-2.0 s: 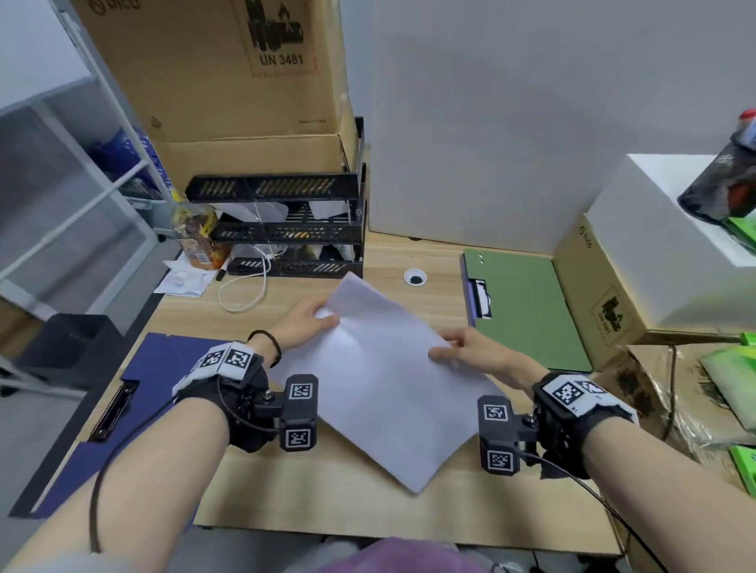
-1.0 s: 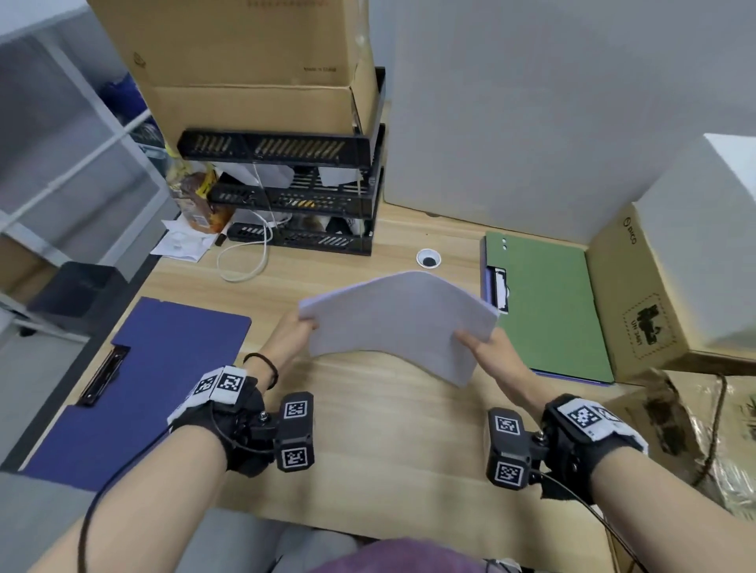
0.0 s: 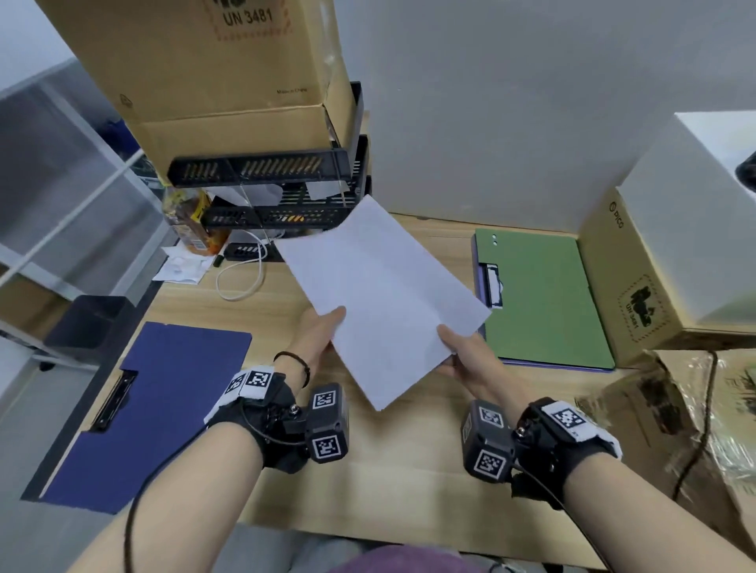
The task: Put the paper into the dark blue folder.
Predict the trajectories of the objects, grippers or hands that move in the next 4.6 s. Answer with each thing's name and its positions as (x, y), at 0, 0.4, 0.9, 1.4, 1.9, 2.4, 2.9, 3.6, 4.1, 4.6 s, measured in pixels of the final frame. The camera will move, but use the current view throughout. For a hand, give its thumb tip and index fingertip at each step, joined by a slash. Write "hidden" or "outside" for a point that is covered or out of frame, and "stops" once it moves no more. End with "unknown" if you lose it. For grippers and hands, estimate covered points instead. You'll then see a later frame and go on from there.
white paper sheets: (380, 299) (396, 327) (371, 364) (245, 380) (213, 368) (304, 354) (428, 304) (325, 340) (305, 373) (345, 385)
dark blue folder: (156, 408) (156, 408) (156, 408) (156, 408) (150, 421) (247, 427) (391, 419) (340, 401) (300, 406) (316, 418)
left hand: (346, 307)/(351, 306) (353, 317)/(359, 313) (330, 343)/(333, 336) (181, 389)/(184, 376) (140, 403)/(142, 390) (206, 375)/(199, 376) (345, 356)/(348, 365) (247, 374)/(251, 342) (165, 401)/(167, 369) (239, 390)/(248, 382)
right hand: (436, 328)/(433, 320) (459, 325)/(438, 332) (396, 361)/(390, 352) (252, 370)/(276, 366) (232, 366)/(240, 368) (325, 356)/(327, 360) (441, 322)/(433, 326) (340, 352)/(345, 352) (324, 375)/(331, 377) (373, 387)/(373, 396)

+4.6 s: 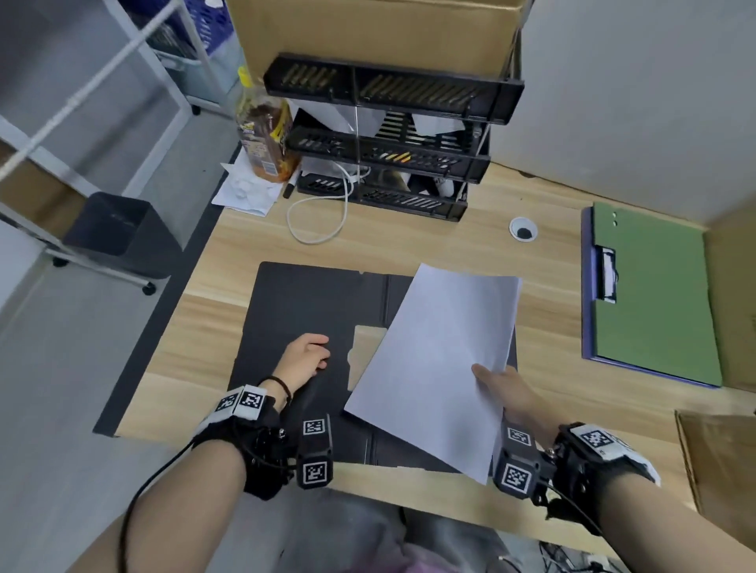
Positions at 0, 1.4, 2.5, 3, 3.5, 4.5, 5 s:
white paper sheets: (442, 364) (513, 412) (494, 395) (480, 381) (480, 381) (480, 381) hidden
dark blue folder: (376, 369) (376, 369) (376, 369) (376, 369) (398, 375) (398, 337) (455, 354)
left hand: (324, 352)/(329, 342) (423, 367)/(410, 344) (426, 375)/(419, 352) (427, 377)/(409, 348) (306, 364)/(295, 344) (360, 249)/(387, 271) (488, 327)/(494, 343)
right hand: (473, 371)/(467, 378) (533, 401)/(523, 403) (519, 390)/(511, 399) (548, 403)/(561, 420) (443, 373)/(439, 374) (436, 267)/(409, 294) (561, 368)/(559, 362)

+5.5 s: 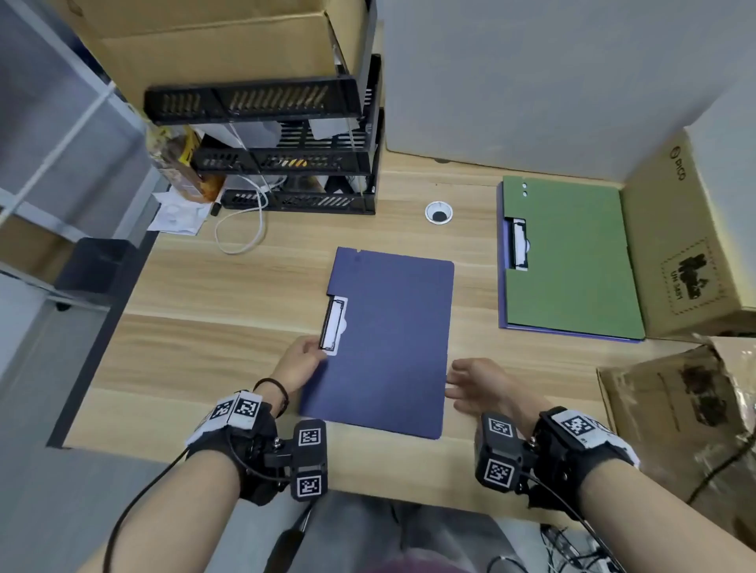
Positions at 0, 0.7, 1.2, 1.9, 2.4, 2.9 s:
dark blue folder: (384, 343) (359, 310) (442, 277) (541, 213) (570, 250) (578, 248)
left hand: (328, 357)/(334, 347) (298, 322)/(304, 305) (362, 293)/(367, 273) (463, 249)/(470, 235) (512, 272)/(510, 238) (516, 283)/(513, 253)
right hand: (455, 368)/(451, 369) (423, 351)/(414, 354) (487, 359)/(482, 336) (595, 291)/(592, 283) (575, 322)/(552, 329) (582, 323)/(576, 326)

